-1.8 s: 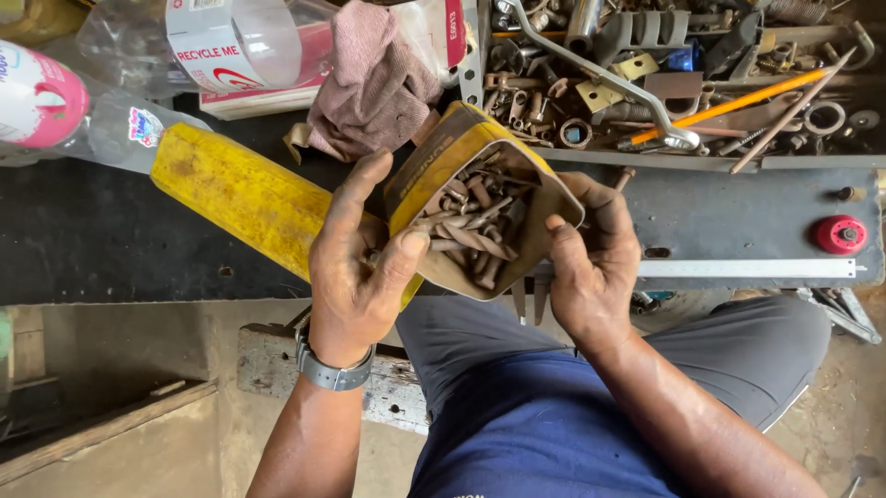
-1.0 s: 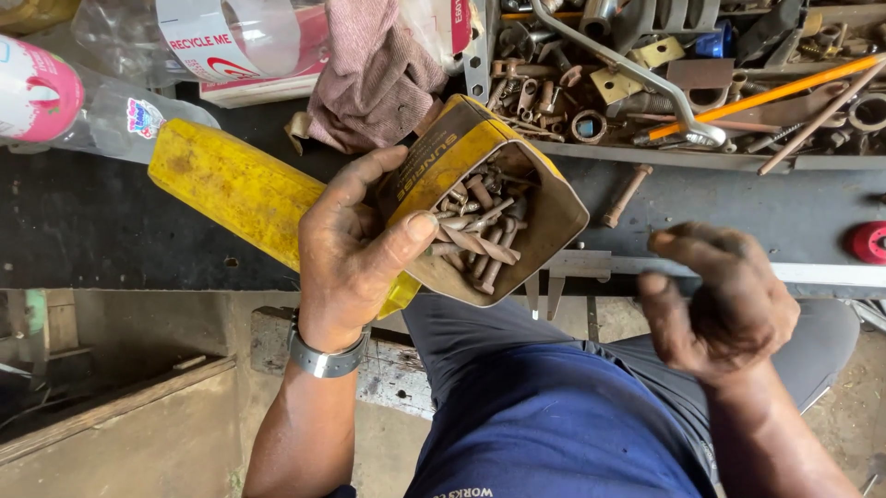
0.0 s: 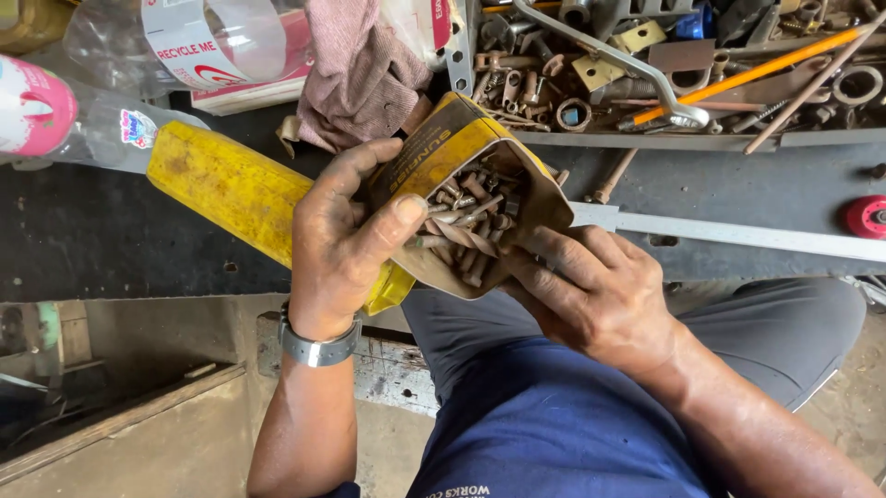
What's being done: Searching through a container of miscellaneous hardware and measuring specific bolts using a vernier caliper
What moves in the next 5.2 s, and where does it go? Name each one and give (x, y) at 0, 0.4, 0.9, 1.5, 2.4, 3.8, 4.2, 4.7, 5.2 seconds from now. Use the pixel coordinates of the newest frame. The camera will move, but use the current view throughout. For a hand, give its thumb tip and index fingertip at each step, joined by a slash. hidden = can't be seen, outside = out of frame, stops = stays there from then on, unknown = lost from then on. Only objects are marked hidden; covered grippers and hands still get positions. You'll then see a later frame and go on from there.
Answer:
silver offset ring wrench: (609, 53) (609, 53) (609, 53) (609, 53) (609, 53) (581, 45) (607, 48) (603, 273) (560, 270)
left hand: (408, 200)/(399, 148) (387, 225)/(390, 136) (410, 250)/(387, 149) (421, 258)/(390, 156) (427, 262)/(395, 158) (416, 231)/(413, 218) (416, 227)/(417, 206) (416, 228)/(420, 206) (419, 234)/(424, 211)
right hand: (503, 276)/(505, 258) (490, 289)/(506, 267) (460, 245)/(457, 220) (463, 214)/(447, 185) (457, 222)/(436, 202) (607, 73)/(614, 36) (648, 65)/(643, 49) (641, 306)/(625, 292) (605, 296)/(594, 281)

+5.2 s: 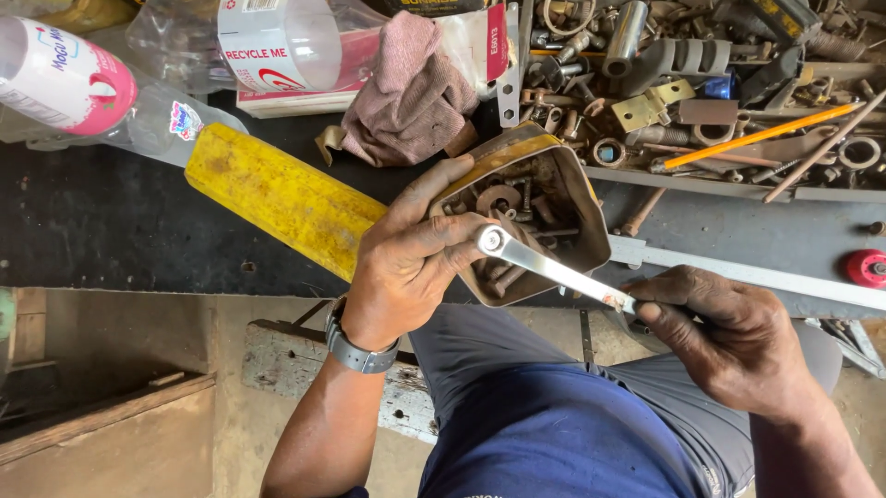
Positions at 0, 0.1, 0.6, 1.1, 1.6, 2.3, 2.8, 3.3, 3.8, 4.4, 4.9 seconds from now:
yellow square tin of hardware: (523, 217) (523, 217) (525, 218) (533, 213) (532, 216) (538, 212) (548, 225) (549, 229) (551, 226) (554, 217) (547, 212)
silver offset ring wrench: (595, 290) (595, 292) (721, 188) (682, 127) stops
small silver bolt: (491, 241) (493, 240) (481, 226) (512, 219) (512, 219) hidden hidden hidden hidden hidden hidden
left hand: (482, 242)/(492, 220) (481, 241)/(492, 220) (476, 233)/(485, 208) (464, 226)/(483, 192) (441, 209)/(434, 141) (507, 264)/(459, 121) (478, 253)/(456, 133) (469, 256)/(449, 137) (480, 270)/(448, 147) (511, 243)/(459, 139) (511, 250)/(459, 139)
right hand: (644, 317)/(634, 302) (639, 323)/(629, 309) (742, 243)/(732, 243) (643, 222)/(649, 189) (583, 281)/(585, 260) (547, 287)/(565, 265) (562, 304)/(571, 279) (573, 312)/(573, 283) (565, 306)/(572, 280) (613, 295)/(616, 272) (517, 255)/(523, 246)

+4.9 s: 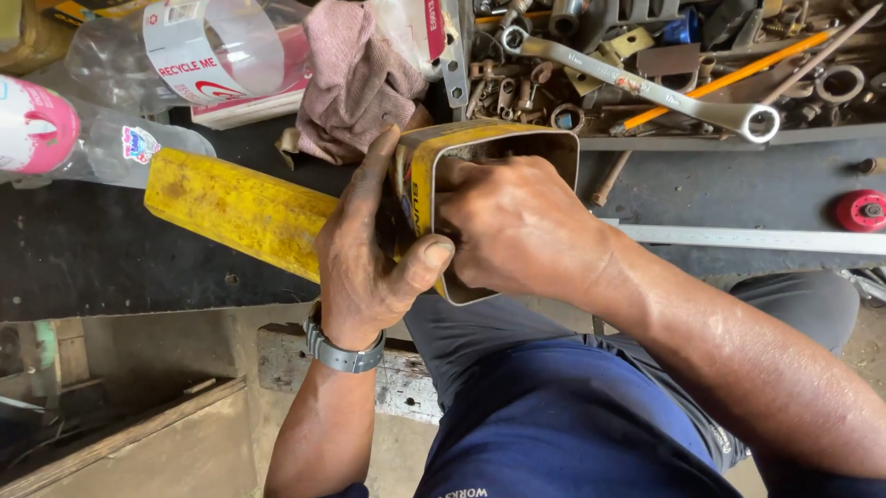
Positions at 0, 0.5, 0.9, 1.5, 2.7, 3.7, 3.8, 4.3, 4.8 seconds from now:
yellow square tin of hardware: (482, 201) (485, 210) (491, 209) (493, 207) (499, 207) (424, 229) (392, 203) (393, 172) (393, 172)
long yellow plastic cover: (271, 224) (271, 224) (271, 224) (271, 224) (271, 224) (271, 224) (271, 224) (268, 238) (263, 248)
thick rusty hex bolt: hidden (506, 201) (519, 197) (541, 206) (411, 144) stops
left hand: (441, 246)/(385, 135) (445, 244)/(386, 133) (446, 242)/(389, 131) (448, 242)/(399, 125) (283, 232)/(274, 150) (236, 271)/(207, 231) (259, 268)/(227, 225) (365, 243)/(363, 214) (386, 227)/(375, 176)
right hand: (472, 244)/(478, 234) (522, 205)/(535, 164) (568, 206)/(580, 153) (585, 240)/(584, 232) (516, 289)/(524, 271) (452, 295)/(447, 284) (420, 269)/(419, 252) (596, 261)/(597, 257) (550, 186)/(563, 172)

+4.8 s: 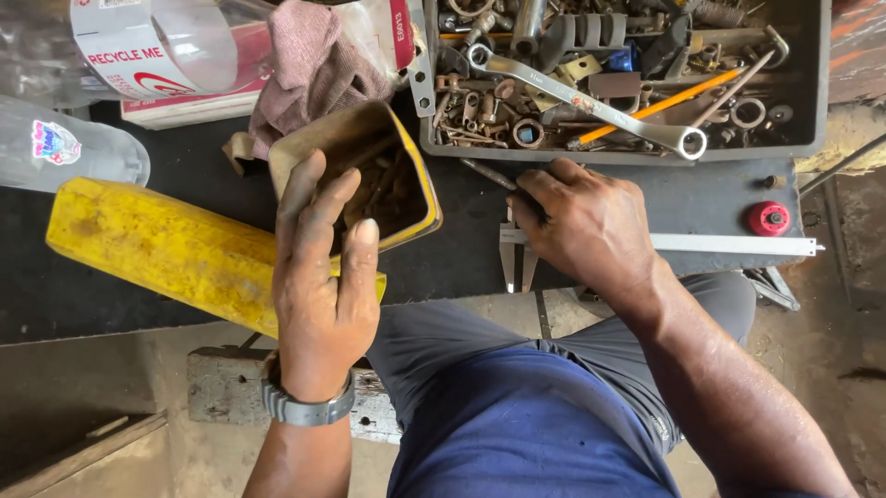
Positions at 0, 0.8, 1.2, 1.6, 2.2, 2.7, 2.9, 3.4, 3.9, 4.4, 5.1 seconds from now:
long yellow plastic cover: (210, 256) (222, 276) stops
steel vernier caliper: (659, 242) (659, 242) (653, 241) (678, 300) (709, 271) (665, 299) (650, 296) (640, 301) (637, 299) (647, 297) (645, 295)
long dark hex bolt: (491, 176) (561, 327) (483, 292) (467, 276) (499, 293) (548, 281) (546, 285) (545, 288) (540, 290) (541, 278) (540, 276)
left hand: (361, 229)/(349, 176) (531, 349)/(535, 298) (488, 320)/(504, 293) (481, 305)/(486, 280) (505, 311)/(509, 283) (547, 280)/(551, 264) (540, 283)/(549, 265) (540, 287)/(548, 280) (538, 287)/(541, 271) (539, 288)/(538, 280) (535, 287)/(535, 272)
right hand: (513, 193)/(524, 181) (582, 335)/(582, 314) (615, 283)/(625, 240) (648, 297)/(650, 252) (727, 311)/(710, 266) (640, 313)/(662, 278) (612, 296)/(638, 273) (597, 292)/(624, 261) (587, 290)/(621, 252) (588, 294)/(619, 250) (585, 290)/(610, 242)

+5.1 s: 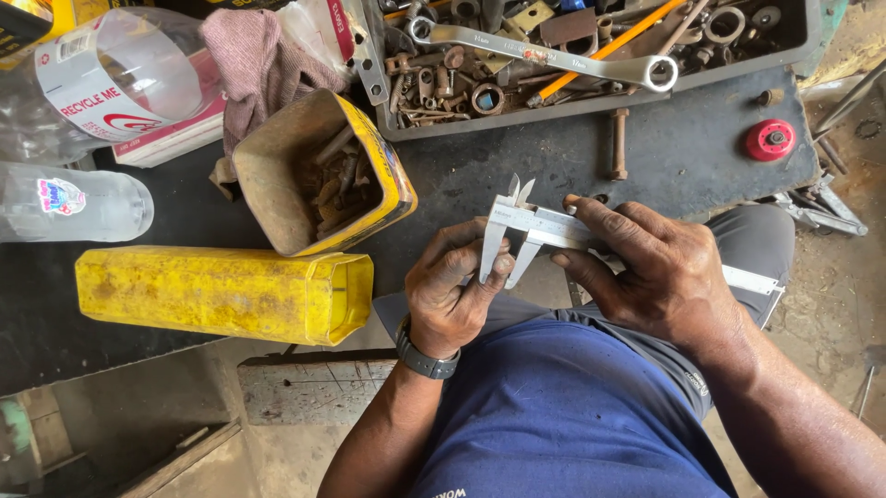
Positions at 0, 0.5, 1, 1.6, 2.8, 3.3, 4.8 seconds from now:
steel vernier caliper: (634, 249) (635, 241) (634, 238) (578, 195) stops
rusty hex bolt: (619, 144) (619, 144) (619, 144) (638, 133) (685, 147) (648, 191) (501, 265)
long dark hex bolt: (503, 248) (510, 244) (487, 229) (501, 234) (513, 237) (466, 301) (313, 202)
left hand: (505, 259)/(502, 244) (507, 250)/(504, 237) (482, 249)/(484, 228) (494, 244)/(497, 224) (517, 210)/(511, 198) (451, 269)/(436, 250) (508, 267)/(505, 245)
right hand: (560, 254)/(574, 200) (566, 242)/(589, 191) (552, 224)/(572, 171) (614, 156)/(620, 138) (697, 145)/(718, 115) (675, 161)/(687, 131) outside

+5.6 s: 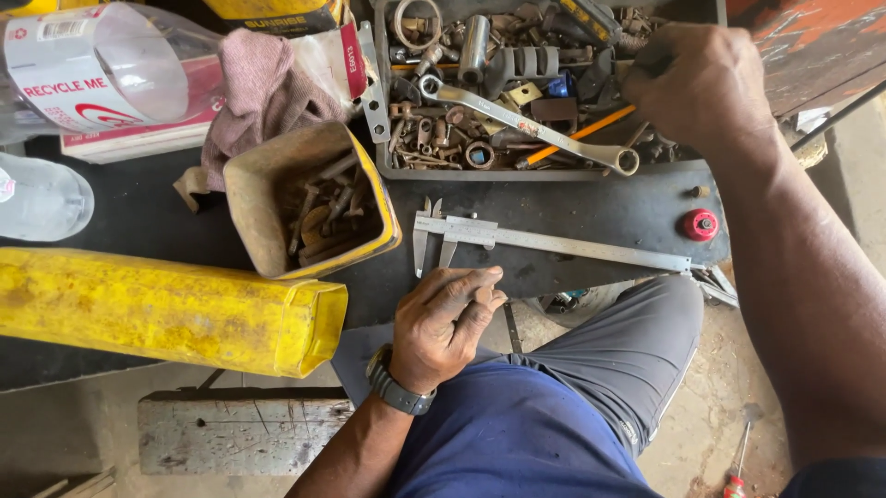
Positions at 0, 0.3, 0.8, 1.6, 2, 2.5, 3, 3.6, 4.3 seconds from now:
steel vernier caliper: (551, 243) (551, 243) (551, 243) (551, 243) (553, 247) (564, 258) (558, 247) stops
silver offset ring wrench: (526, 125) (526, 125) (526, 125) (526, 125) (526, 125) (526, 125) (515, 120) (583, 267) (569, 317)
rusty hex bolt: (483, 295) (481, 300) (482, 308) (427, 287) (423, 291) (433, 300) (437, 278) (452, 290) (464, 302)
left hand: (495, 298)/(494, 271) (492, 299)/(495, 272) (495, 320)/(493, 314) (423, 298)/(438, 244) (416, 299)/(438, 261) (443, 309)/(439, 291) (441, 290)/(442, 266) (455, 294)/(455, 270) (461, 299)/(461, 278)
right hand: (634, 72)/(636, 63) (627, 180)/(681, 128) (524, 318)/(567, 236) (520, 191)/(524, 178) (526, 230)/(531, 213) (545, 258)/(560, 246) (520, 144)/(516, 116) (583, 284)/(564, 248) (556, 337)/(529, 294)

